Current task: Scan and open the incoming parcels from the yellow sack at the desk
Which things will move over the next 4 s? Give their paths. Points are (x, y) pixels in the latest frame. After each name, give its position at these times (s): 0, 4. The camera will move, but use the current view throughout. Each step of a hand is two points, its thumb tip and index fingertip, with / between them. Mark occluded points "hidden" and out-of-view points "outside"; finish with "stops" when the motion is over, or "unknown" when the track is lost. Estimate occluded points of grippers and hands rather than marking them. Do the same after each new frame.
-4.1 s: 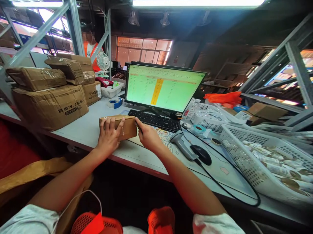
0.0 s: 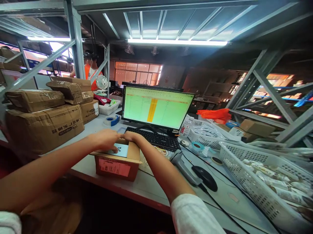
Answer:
white and light blue product box: (119, 150) (128, 152)
left hand: (116, 151)/(123, 141) (125, 155)/(118, 142)
right hand: (118, 137)/(121, 139) (187, 174)/(191, 168)

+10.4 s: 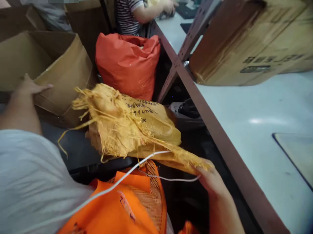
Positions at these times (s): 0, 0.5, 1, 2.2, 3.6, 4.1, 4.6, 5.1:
yellow woven sack: (132, 127) (138, 140) (140, 142) (225, 166) (183, 120) hidden hidden hidden
large open cardboard carton: (49, 75) (31, 84) hidden (85, 89) stops
larger taped cardboard parcel: hidden hidden hidden (152, 131) (152, 131) (153, 131) (151, 124) (153, 121)
left hand: (53, 81)/(35, 78) (70, 90)/(51, 91) unknown
right hand: (188, 161)/(187, 160) (191, 178)/(187, 172) (207, 195)/(195, 182) (160, 179)/(156, 164) (177, 123)/(185, 117) (169, 130)/(172, 127) (158, 123)/(160, 120) (216, 190)/(208, 171)

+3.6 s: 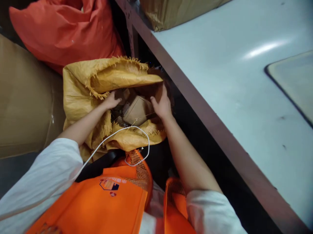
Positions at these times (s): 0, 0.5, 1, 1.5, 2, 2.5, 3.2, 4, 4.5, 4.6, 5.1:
larger taped cardboard parcel: (137, 110) (138, 112) (132, 106) (134, 102) (168, 104) hidden outside (270, 51) outside outside outside
left hand: (121, 98)/(120, 92) (132, 104)/(129, 100) (133, 108)/(125, 90) (144, 109)/(132, 93) unknown
right hand: (151, 97)/(159, 85) (148, 107)/(152, 101) (128, 105)/(134, 100) (187, 168)/(182, 145) unknown

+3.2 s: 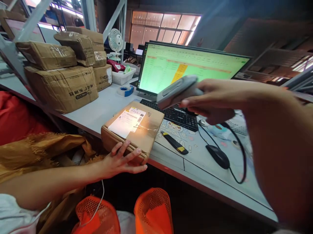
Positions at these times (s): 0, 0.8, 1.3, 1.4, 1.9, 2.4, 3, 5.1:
black and yellow utility knife: (174, 143) (174, 143) (174, 143) (174, 143) (177, 145) (162, 125) (156, 142) hidden
grey barcode scanner: (202, 140) (204, 137) (207, 128) stops
larger taped cardboard parcel: (133, 130) (109, 111) (128, 112) (126, 113) (124, 114) (123, 114) (125, 114) (134, 125)
left hand: (128, 160)/(146, 166) (94, 117)/(86, 92) (110, 111)/(106, 87) (108, 93)/(108, 87) (118, 89)/(120, 89) (115, 90)/(119, 91) (112, 90)/(115, 92) (132, 117)/(127, 109)

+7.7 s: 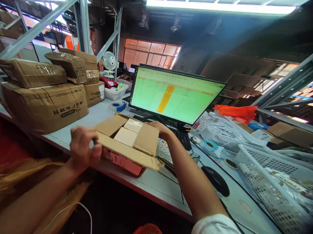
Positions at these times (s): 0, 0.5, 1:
left hand: (102, 144)/(99, 141) (105, 129)/(108, 133) unknown

